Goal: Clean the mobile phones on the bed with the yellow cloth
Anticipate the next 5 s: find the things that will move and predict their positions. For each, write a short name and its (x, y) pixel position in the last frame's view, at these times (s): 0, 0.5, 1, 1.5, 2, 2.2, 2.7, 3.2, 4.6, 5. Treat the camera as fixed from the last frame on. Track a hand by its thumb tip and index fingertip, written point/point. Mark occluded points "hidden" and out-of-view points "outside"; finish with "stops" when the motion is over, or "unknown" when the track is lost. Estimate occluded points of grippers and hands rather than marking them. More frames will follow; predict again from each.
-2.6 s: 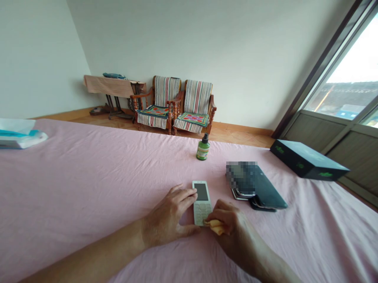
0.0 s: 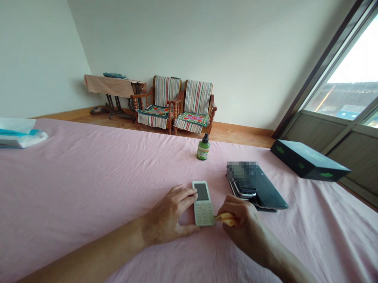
yellow cloth: (228, 219) (225, 226) (218, 227) (224, 226) (221, 228) (215, 229) (212, 229) (215, 229) (201, 189) (204, 204)
right hand: (229, 223)/(221, 229) (225, 227)/(213, 235) (217, 227)/(208, 235) (222, 225)/(214, 234) (221, 227)/(213, 238) (216, 227)/(206, 236) (213, 226)/(202, 235) (214, 226)/(203, 235) (201, 187)/(197, 193) (202, 199)/(195, 204)

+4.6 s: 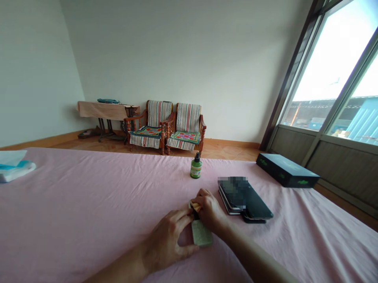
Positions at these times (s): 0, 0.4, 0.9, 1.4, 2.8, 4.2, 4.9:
white and green keypad phone: (200, 224) (196, 223) (197, 228) (198, 227) (200, 222) (199, 217) (194, 216)
yellow cloth: (197, 208) (200, 223) (205, 245) (201, 217) (207, 254) (214, 218) (213, 207)
left hand: (196, 251)/(201, 219) (194, 251)/(202, 221) (197, 260)/(200, 229) (199, 261)/(201, 225) (194, 247)/(201, 224) (194, 240)/(202, 217) (185, 235)/(183, 246)
right hand: (196, 206)/(193, 213) (198, 218)/(192, 224) (201, 236)/(194, 244) (199, 215)/(191, 220) (201, 243)/(194, 253) (205, 220)/(204, 223) (206, 203)/(203, 206)

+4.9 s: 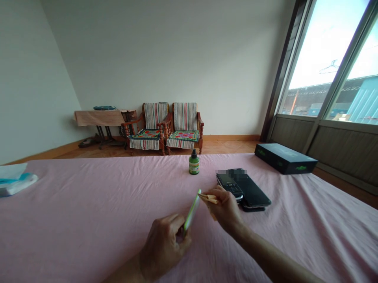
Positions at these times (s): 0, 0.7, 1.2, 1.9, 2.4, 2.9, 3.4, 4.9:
yellow cloth: (210, 200) (201, 207) (196, 210) (192, 240) (202, 205) (206, 196) (204, 202) (206, 202)
left hand: (184, 229)/(182, 239) (185, 230)/(185, 238) (186, 230)/(185, 239) (189, 233)/(185, 241) (182, 219)/(190, 212) (182, 216)/(188, 209) (182, 216)/(188, 209) (181, 213)/(189, 199)
right hand: (203, 197)/(200, 200) (199, 202)/(192, 199) (200, 210)/(188, 202) (193, 233)/(182, 230) (204, 205)/(193, 198) (209, 199)/(203, 201) (207, 203)/(196, 194) (210, 208)/(205, 208)

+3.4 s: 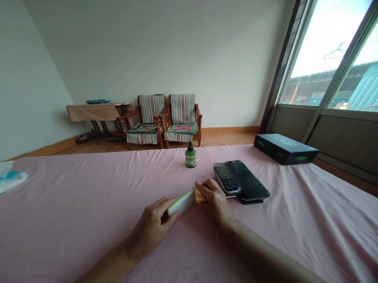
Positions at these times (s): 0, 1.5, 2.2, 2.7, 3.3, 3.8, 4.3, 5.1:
yellow cloth: (200, 196) (202, 196) (202, 196) (201, 197) (201, 193) (195, 201) (193, 204) (194, 213)
left hand: (177, 211)/(183, 204) (176, 209)/(184, 194) (169, 213)/(192, 203) (172, 214)/(190, 205) (186, 224)/(199, 212) (181, 220)/(192, 211) (180, 220)/(191, 211) (180, 223)/(186, 214)
right hand: (203, 197)/(192, 188) (206, 202)/(202, 202) (206, 202)/(200, 203) (207, 200)/(198, 202) (204, 196)/(192, 185) (197, 199)/(186, 192) (196, 201)/(185, 194) (195, 213)/(183, 207)

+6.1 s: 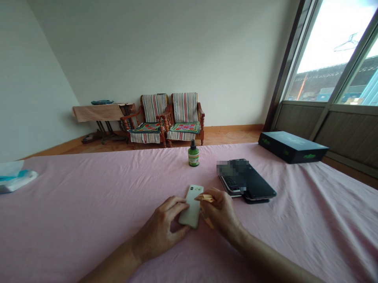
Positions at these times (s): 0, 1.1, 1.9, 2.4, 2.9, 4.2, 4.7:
white and green keypad phone: (192, 207) (189, 211) (185, 206) (186, 201) (184, 204) (176, 201) (176, 200)
yellow cloth: (206, 201) (206, 203) (201, 209) (204, 203) (197, 209) stops
left hand: (186, 226)/(194, 209) (184, 212)/(186, 213) (179, 209)/(188, 204) (175, 205)/(189, 195) (181, 207)/(192, 200) (178, 202)/(182, 199) (178, 202)/(182, 199)
right hand: (204, 203)/(196, 202) (203, 196)/(198, 196) (198, 199)/(194, 200) (204, 199)/(196, 195) (194, 200)/(187, 201) (197, 206)/(188, 208) (198, 207)/(189, 209)

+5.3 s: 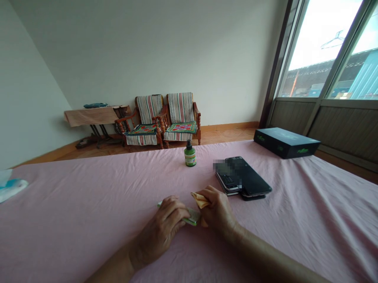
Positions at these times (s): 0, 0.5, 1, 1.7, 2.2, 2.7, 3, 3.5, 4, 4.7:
white and green keypad phone: (185, 216) (181, 210) (178, 202) (176, 203) (181, 219) (180, 209) (182, 210) (185, 221) (182, 216) (184, 221)
yellow cloth: (201, 202) (194, 213) (195, 212) (200, 205) (200, 205) (201, 204) (201, 204) (200, 205) (189, 233) (187, 212)
left hand: (183, 217)/(191, 220) (178, 211)/(187, 213) (178, 205)/(181, 205) (175, 204)/(185, 198) (194, 228)/(196, 215) (186, 223)/(180, 191) (189, 228)/(173, 185) (179, 246)/(186, 194) (189, 246)/(187, 194) (186, 250)/(185, 198)
right hand: (205, 204)/(196, 207) (194, 212)/(187, 219) (194, 209)/(185, 211) (196, 201)/(190, 202) (197, 203)/(189, 203) (197, 201)/(191, 202) (196, 201)/(191, 202) (201, 201)/(190, 198) (189, 231)/(187, 237) (191, 214)/(182, 211)

